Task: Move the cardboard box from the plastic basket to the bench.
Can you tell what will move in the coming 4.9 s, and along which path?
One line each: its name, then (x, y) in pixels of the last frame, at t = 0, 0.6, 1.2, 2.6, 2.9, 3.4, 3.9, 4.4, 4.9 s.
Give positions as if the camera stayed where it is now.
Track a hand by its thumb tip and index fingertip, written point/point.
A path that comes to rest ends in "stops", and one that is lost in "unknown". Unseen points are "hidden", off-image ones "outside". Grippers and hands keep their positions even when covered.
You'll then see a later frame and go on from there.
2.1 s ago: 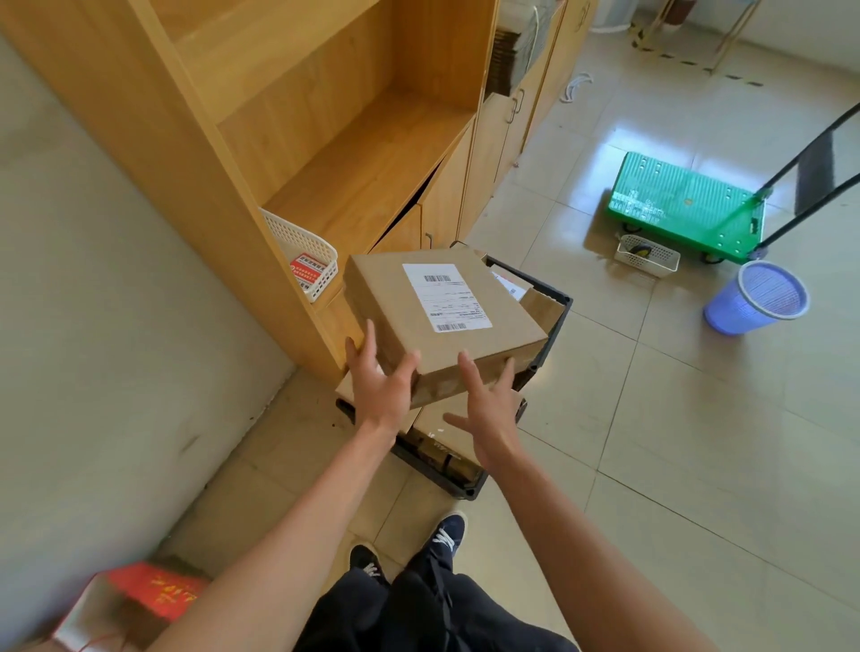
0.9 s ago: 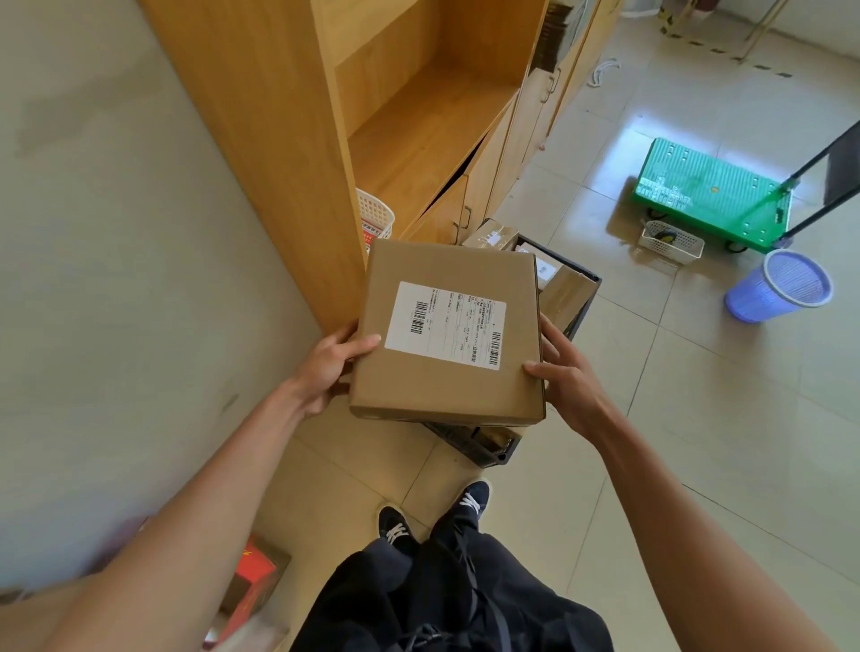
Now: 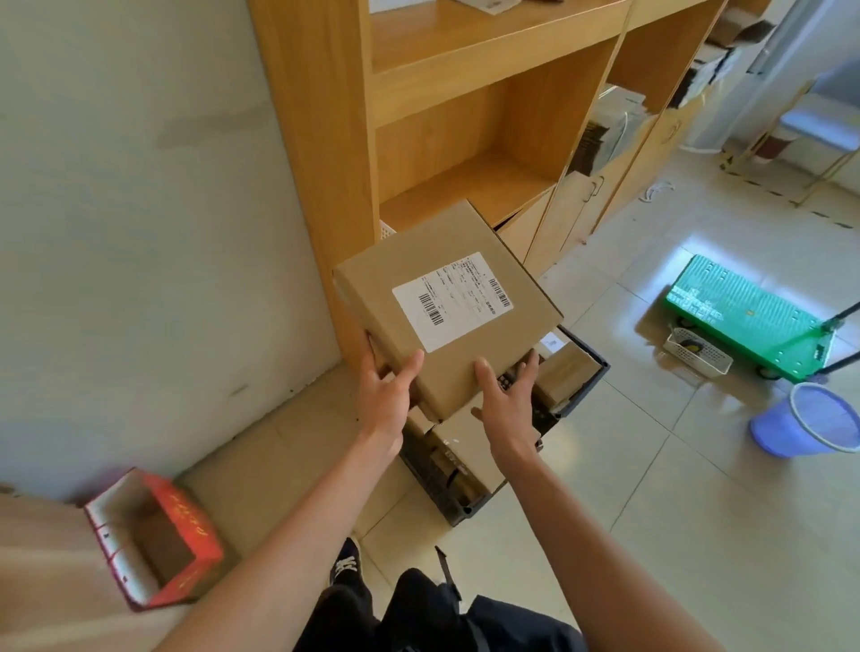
flat cardboard box with white shipping label: (447, 304) (348, 358) outside outside outside outside outside outside outside
left hand: (423, 354)/(378, 328) (267, 443)/(207, 431) outside outside outside outside outside outside outside
right hand: (479, 359)/(531, 341) (407, 402)/(443, 350) outside outside outside outside outside outside outside

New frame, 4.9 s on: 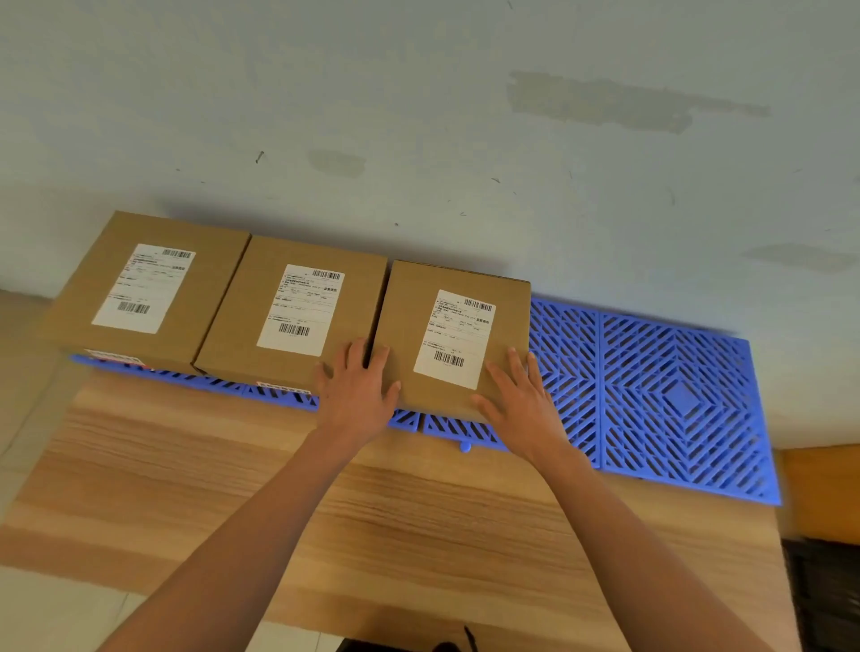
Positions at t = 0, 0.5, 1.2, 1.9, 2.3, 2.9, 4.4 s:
left hand: (396, 380)/(382, 346) (519, 406)/(513, 375) outside outside outside outside outside
right hand: (475, 397)/(492, 361) (611, 435)/(617, 406) outside outside outside outside outside

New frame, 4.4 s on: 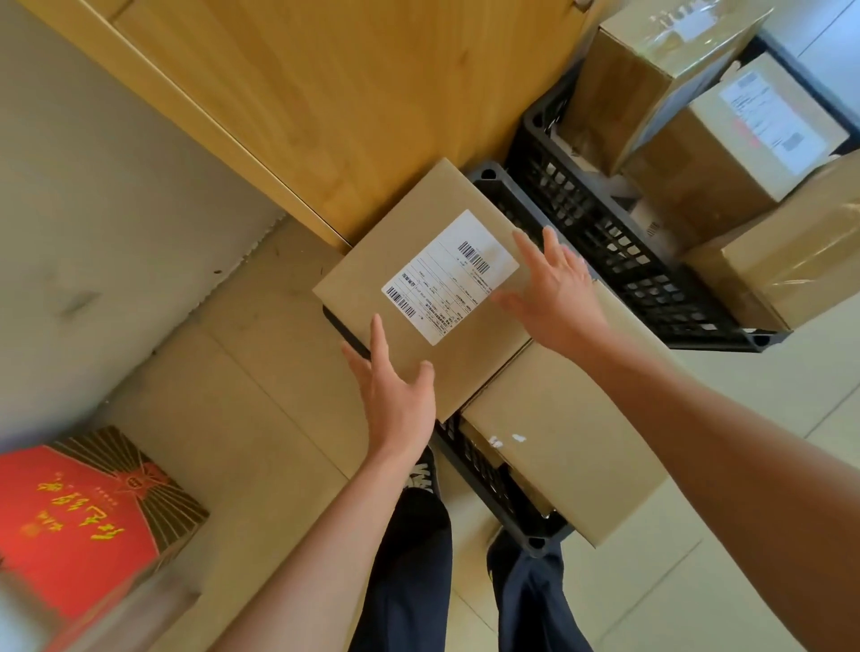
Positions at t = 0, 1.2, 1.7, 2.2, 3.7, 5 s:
cardboard box with white label and torn tape: (433, 286) (416, 391) outside hidden hidden hidden
left hand: (426, 359)/(375, 311) (397, 564)/(239, 472) unknown
right hand: (497, 291)/(516, 230) (571, 526)/(665, 358) unknown

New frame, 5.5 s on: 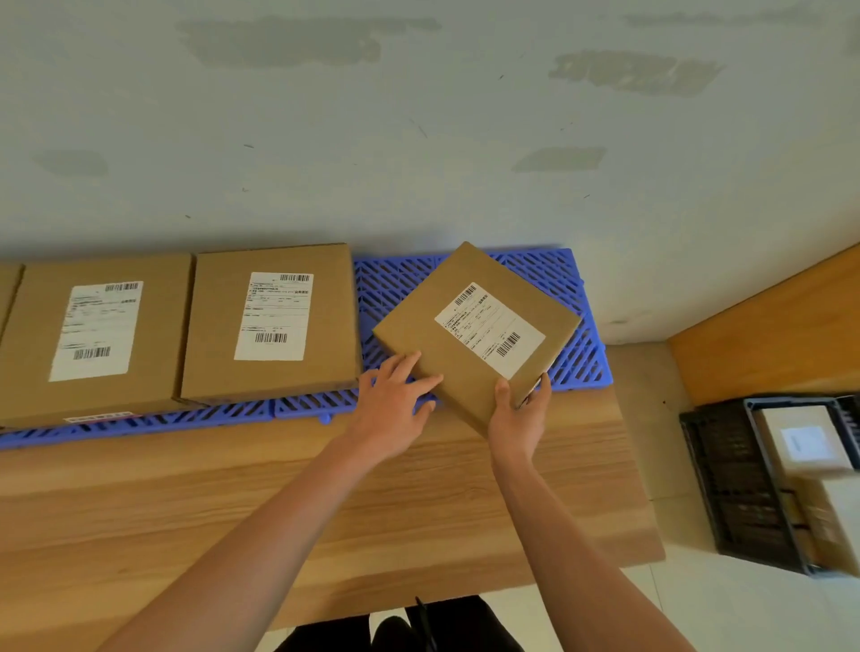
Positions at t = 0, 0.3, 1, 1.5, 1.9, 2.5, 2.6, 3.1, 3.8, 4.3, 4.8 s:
cardboard box with white label and torn tape: (477, 335) (460, 334) (448, 319) (440, 312) (442, 308) (431, 302) (431, 302) (431, 302) (431, 302) hidden hidden
left hand: (432, 398)/(438, 370) (426, 379)/(423, 346) (360, 361)/(351, 328) (354, 361)/(348, 328) (358, 365)/(352, 332) (440, 337)/(443, 312) (490, 346)/(495, 317) (850, 576)/(849, 520) outside outside outside
right hand: (505, 378)/(543, 370) (480, 399)/(528, 373) (438, 385)/(442, 344) (407, 373)/(416, 335) (406, 370)/(415, 331) (503, 369)/(525, 323) (551, 385)/(575, 345) outside outside outside outside

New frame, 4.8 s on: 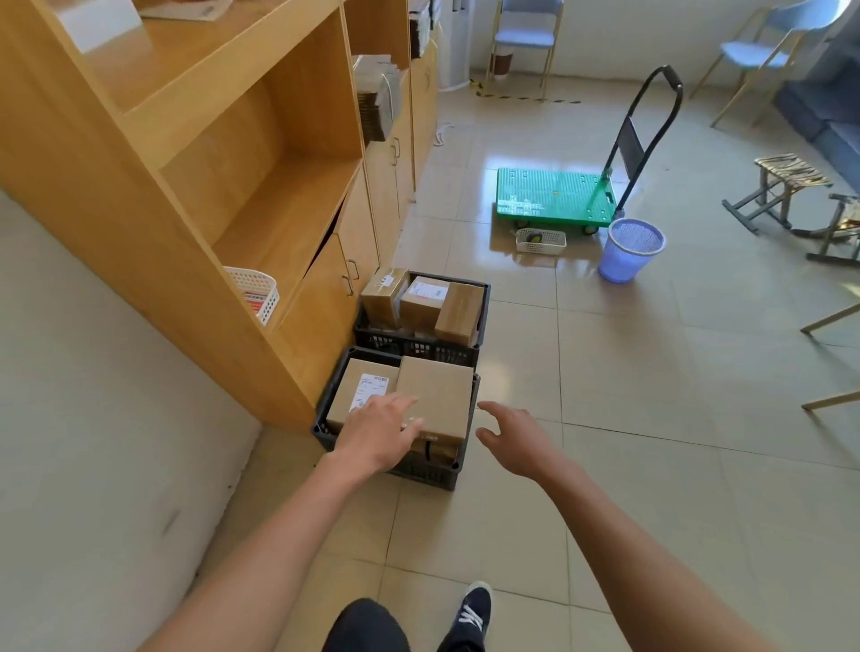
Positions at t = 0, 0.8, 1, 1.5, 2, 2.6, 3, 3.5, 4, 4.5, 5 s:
taped cardboard box with white label and corner holes: (434, 398) (434, 398) (434, 398) (434, 407) (431, 403) (421, 344) (415, 317) (410, 294) (419, 238) (416, 258) (384, 287)
left hand: (421, 417)/(416, 392) (386, 363)/(382, 354) (391, 373)/(386, 365) (402, 375)/(391, 367) (407, 374)/(390, 362) (376, 301)/(376, 314) (349, 286)/(360, 295) (373, 296)/(348, 297) (427, 262)/(375, 257) (352, 249)/(313, 239) (336, 296)/(309, 290)
right hand: (479, 428)/(479, 400) (444, 380)/(451, 370) (454, 390)/(459, 379) (462, 385)/(470, 373) (459, 380)/(467, 370) (467, 301)/(464, 322) (468, 302)/(464, 302) (464, 292)/(467, 276) (440, 246)/(475, 236) (466, 261)/(475, 226) (444, 260)/(441, 241)

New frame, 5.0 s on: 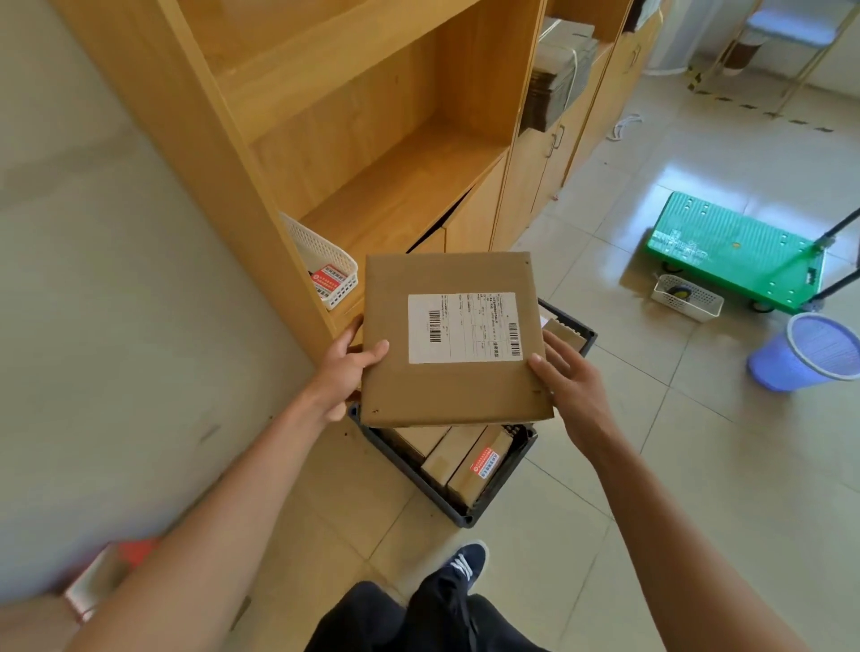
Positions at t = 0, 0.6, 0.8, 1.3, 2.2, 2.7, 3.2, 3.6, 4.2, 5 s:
taped cardboard box with white label and corner holes: (454, 337) (345, 382) (304, 406) (211, 544) outside outside outside outside outside outside
left hand: (388, 341)/(368, 315) (299, 442)/(239, 424) (276, 480)/(211, 470) outside outside outside outside outside outside outside
right hand: (531, 353)/(538, 323) (375, 437)/(452, 380) (325, 478)/(423, 416) (288, 567)/(322, 473) outside outside outside outside outside outside

